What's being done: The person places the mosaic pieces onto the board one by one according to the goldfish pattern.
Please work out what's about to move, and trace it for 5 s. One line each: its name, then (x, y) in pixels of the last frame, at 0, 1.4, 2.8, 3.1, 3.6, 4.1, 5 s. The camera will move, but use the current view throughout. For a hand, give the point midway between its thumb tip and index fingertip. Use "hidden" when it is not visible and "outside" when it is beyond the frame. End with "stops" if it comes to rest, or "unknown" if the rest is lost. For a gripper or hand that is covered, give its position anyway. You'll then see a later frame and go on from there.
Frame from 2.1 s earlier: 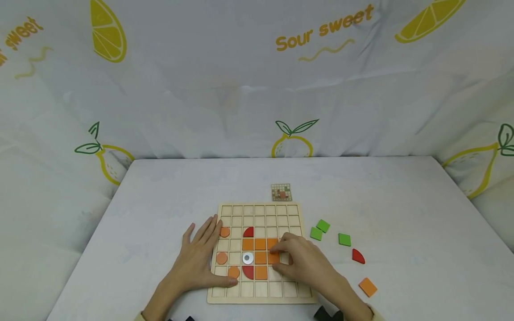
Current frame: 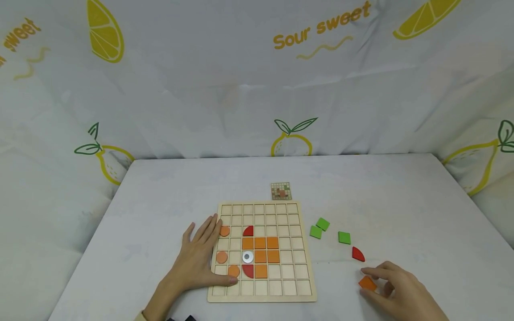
orange square tile: (368, 284) (349, 273) (301, 270) (292, 270) (278, 271) stops
right hand: (367, 286) (351, 277) (302, 275) (293, 274) (280, 276) stops

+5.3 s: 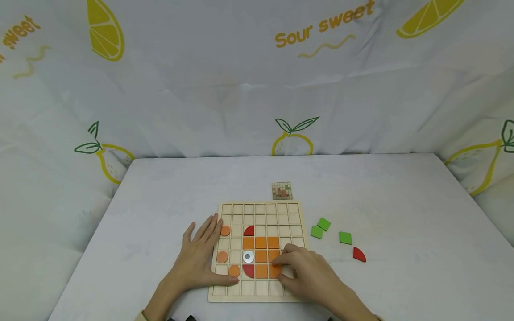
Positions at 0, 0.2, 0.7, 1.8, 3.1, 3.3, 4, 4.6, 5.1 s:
right hand: (282, 274) (285, 273) (303, 268) (348, 259) (363, 264) (363, 265) (365, 268) (363, 268) (359, 267)

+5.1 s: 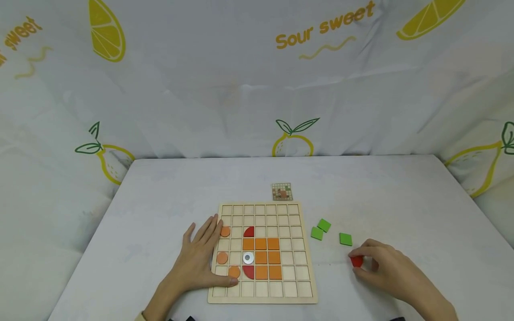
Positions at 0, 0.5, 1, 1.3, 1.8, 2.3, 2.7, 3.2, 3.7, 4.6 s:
red quarter-circle tile: (357, 260) (348, 260) (330, 261) (321, 264) (308, 266) (293, 271) (289, 272) stops
right hand: (359, 269) (350, 268) (332, 269) (323, 270) (309, 272) (295, 278) (290, 279) (292, 277) (292, 276) (328, 245)

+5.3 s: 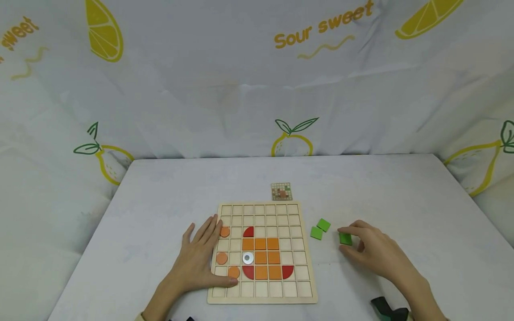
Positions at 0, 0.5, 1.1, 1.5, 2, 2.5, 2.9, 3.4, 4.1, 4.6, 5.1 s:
green square tile: (345, 239) (346, 238) (345, 238) (340, 234) (324, 226) (302, 221) (287, 223) (285, 228) stops
right hand: (346, 244) (348, 244) (348, 244) (343, 239) (326, 229) (305, 225) (291, 227) (287, 231) stops

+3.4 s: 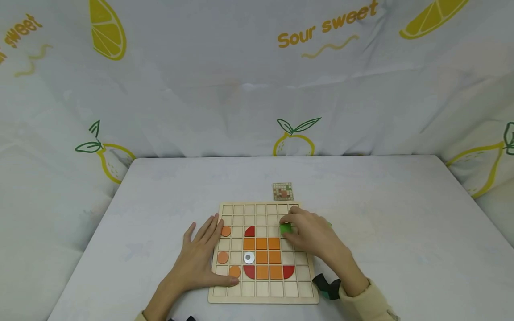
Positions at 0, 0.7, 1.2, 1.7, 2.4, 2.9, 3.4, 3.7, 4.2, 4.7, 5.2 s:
right hand: (288, 231) (289, 235) (289, 235) (288, 234) (310, 232) (319, 237) (320, 240) (321, 240) (321, 240) (321, 238) (316, 233)

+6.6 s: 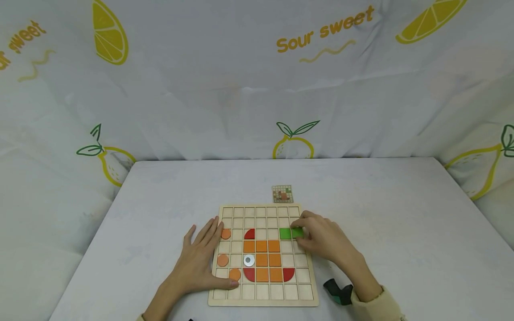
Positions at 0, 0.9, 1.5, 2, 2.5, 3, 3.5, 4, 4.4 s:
green square tile: hidden hidden hidden (325, 227) (325, 227) (324, 227) (324, 228) (321, 227) (315, 224)
right hand: (302, 236) (301, 237) (312, 231) (325, 229) (330, 230) (328, 231) (328, 231) (326, 229) (320, 227)

